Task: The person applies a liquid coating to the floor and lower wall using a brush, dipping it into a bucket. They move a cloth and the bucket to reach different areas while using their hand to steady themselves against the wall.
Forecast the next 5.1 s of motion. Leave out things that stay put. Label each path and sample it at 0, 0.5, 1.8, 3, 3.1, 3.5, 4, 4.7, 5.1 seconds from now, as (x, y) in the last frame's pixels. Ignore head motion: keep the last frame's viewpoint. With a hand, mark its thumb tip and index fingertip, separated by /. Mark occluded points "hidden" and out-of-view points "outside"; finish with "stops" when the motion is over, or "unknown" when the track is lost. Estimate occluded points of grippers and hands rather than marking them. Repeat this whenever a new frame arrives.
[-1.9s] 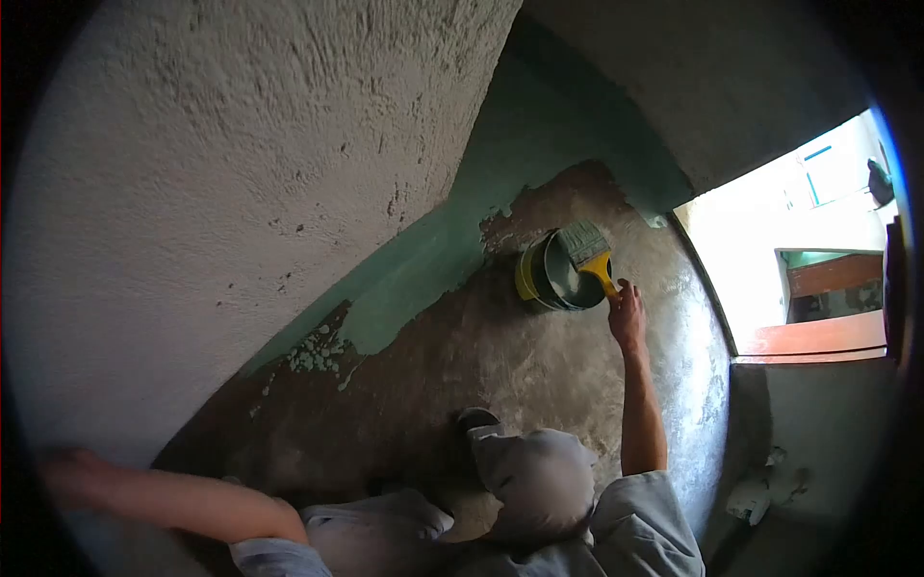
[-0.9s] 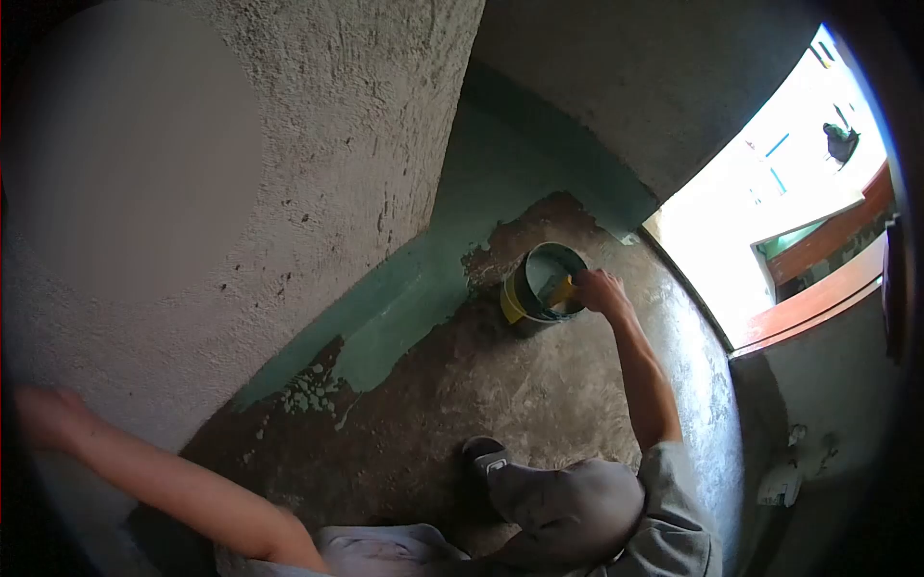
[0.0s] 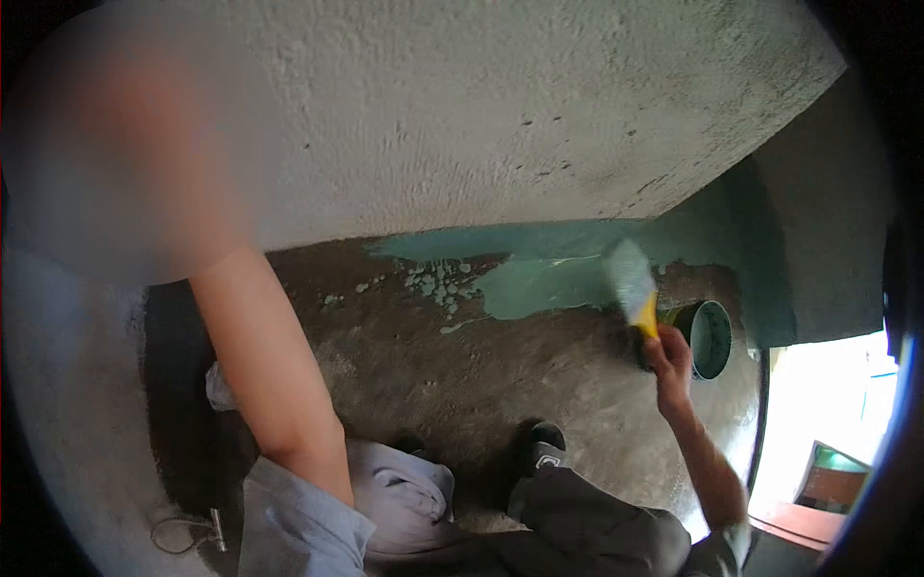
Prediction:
wide paintbrush with yellow and black handle: (644, 307) (442, 297) (503, 290) (457, 304) (414, 315) (544, 292) (412, 305) (434, 300) (575, 314)
right hand: (648, 342)/(649, 332) (458, 314)/(465, 309) (503, 313)/(507, 305) (459, 326)/(466, 311) (431, 332)/(438, 316) (533, 316)/(541, 307) (432, 331)/(435, 313) (447, 334)/(451, 311) (582, 345)/(590, 326)

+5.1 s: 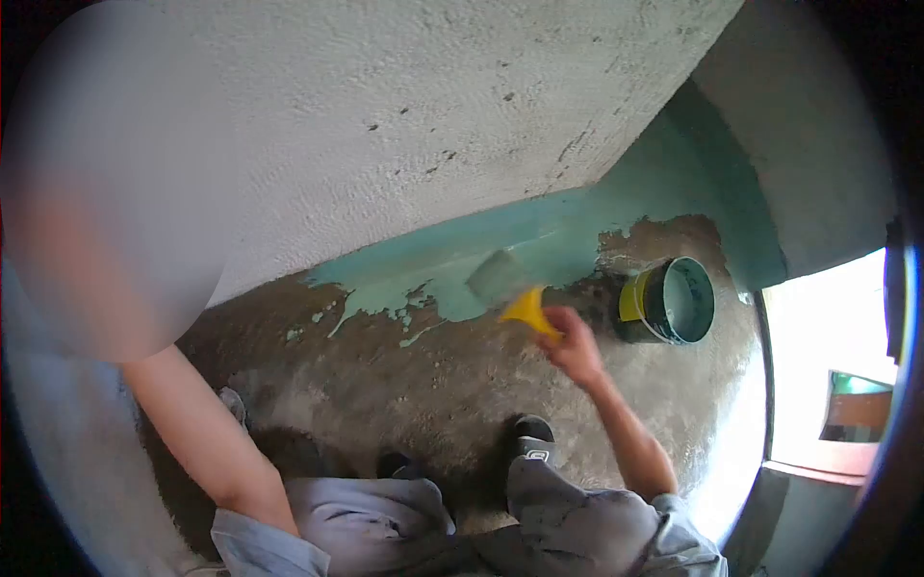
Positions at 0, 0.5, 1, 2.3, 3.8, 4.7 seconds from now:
wide paintbrush with yellow and black handle: (524, 306) (716, 322) (694, 317) (680, 320) (318, 392) (284, 422)
right hand: (538, 338)/(544, 315) (729, 352)/(733, 330) (721, 340)/(714, 321) (675, 346)/(671, 337) (327, 418)/(328, 413) (312, 423)/(290, 421)

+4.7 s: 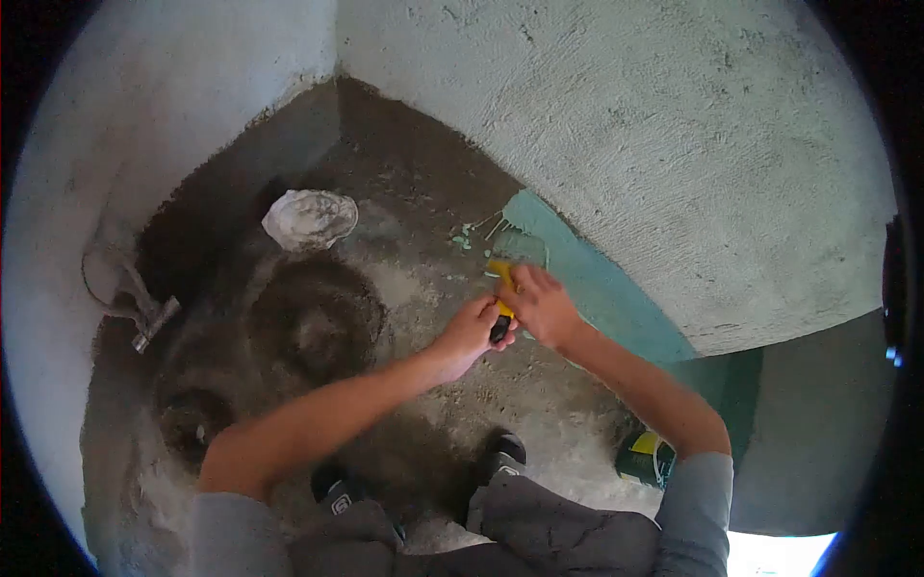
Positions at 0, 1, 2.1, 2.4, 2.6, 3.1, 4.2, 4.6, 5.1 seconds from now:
wide paintbrush with yellow and black handle: (502, 284) (574, 282) (526, 241) (482, 214) (554, 263) (721, 425) (700, 477) (688, 497) (722, 449)
left hand: (497, 303)/(511, 310) (443, 377)/(444, 370) (455, 390)/(455, 383) (434, 388)/(436, 382) (450, 392)/(451, 386) (477, 417)/(484, 414) (478, 410)/(484, 407) (477, 412)/(484, 409) (471, 406)/(475, 403)
right hand: (514, 308)/(501, 288) (547, 308)/(545, 294) (507, 274)/(505, 263) (474, 252)/(470, 238) (540, 296)/(536, 283) (724, 429)/(727, 427) (711, 477)/(704, 487) (697, 510)/(690, 508) (726, 458)/(721, 451)

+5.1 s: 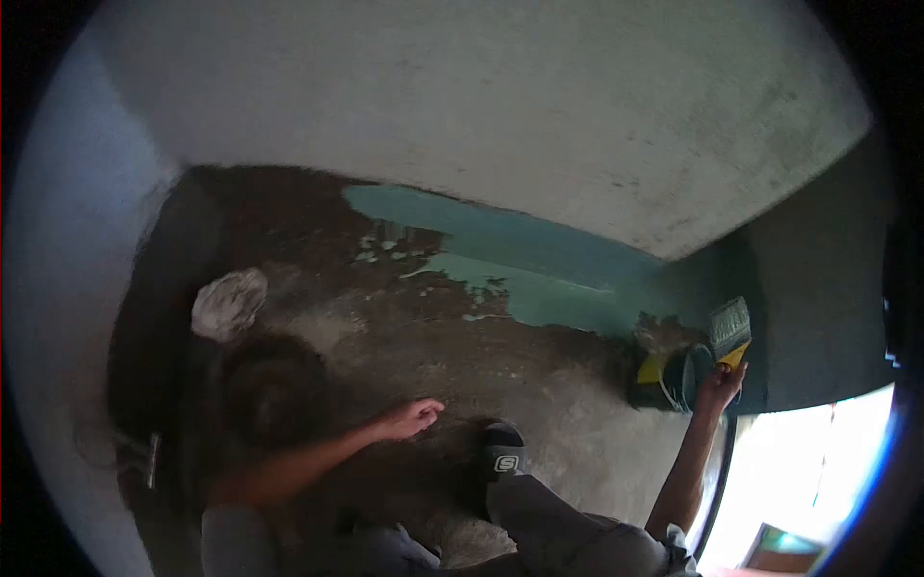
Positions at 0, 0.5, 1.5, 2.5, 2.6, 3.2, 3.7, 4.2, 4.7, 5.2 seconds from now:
wide paintbrush with yellow and black handle: (732, 353) (475, 244) (454, 280) (471, 292) (461, 283) (418, 264) (398, 258) (449, 269) (384, 249) (554, 303)
left hand: (434, 418)/(440, 411) (395, 424)/(400, 412) (383, 434)/(389, 421) (398, 432)/(402, 419) (400, 435)/(405, 421) (392, 439)/(397, 428) (396, 440)/(400, 428) (392, 437)/(396, 426) (394, 443)/(396, 433) (420, 430)/(425, 424)
right hand: (740, 363)/(732, 356) (490, 256)/(497, 240) (447, 309)/(439, 298) (462, 309)/(450, 298) (441, 302)/(432, 294) (417, 301)/(412, 293) (387, 284)/(379, 275) (445, 303)/(436, 291) (364, 285)/(358, 277) (544, 324)/(550, 300)

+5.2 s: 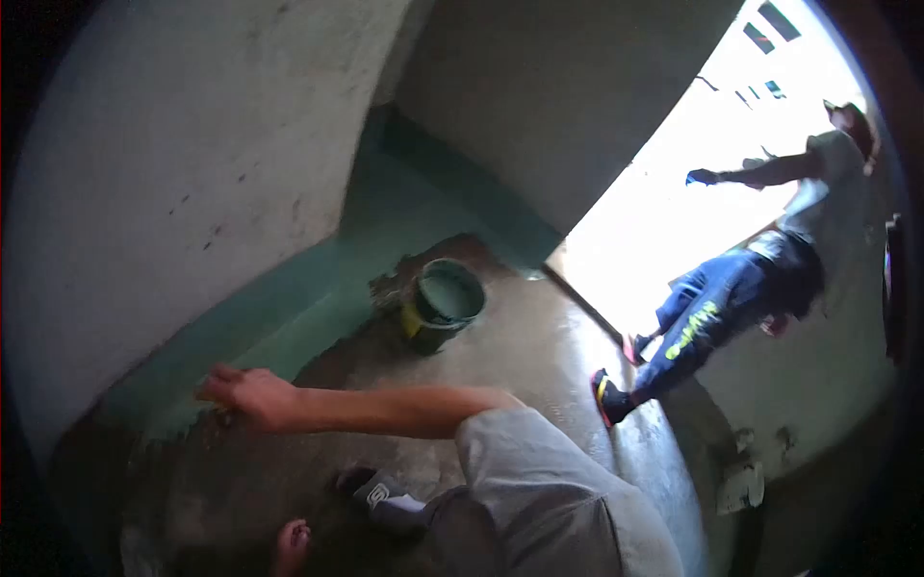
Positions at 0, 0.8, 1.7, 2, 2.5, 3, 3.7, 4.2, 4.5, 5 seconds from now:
wide paintbrush with yellow and black handle: (221, 392) (477, 266) (490, 273) (489, 279) (469, 289) stops
left hand: (302, 531)/(303, 523) (325, 512)/(330, 501) outside outside outside (239, 486)/(245, 480) (246, 476)/(252, 477) (248, 473)/(253, 474) (257, 475)/(265, 477) (256, 477)/(264, 481)
right hand: (229, 414)/(216, 394) (482, 258)/(490, 262) (501, 258)/(508, 261) (495, 263)/(502, 270) (471, 272)/(478, 277) (466, 272)/(476, 273) (470, 270)/(481, 271) stops

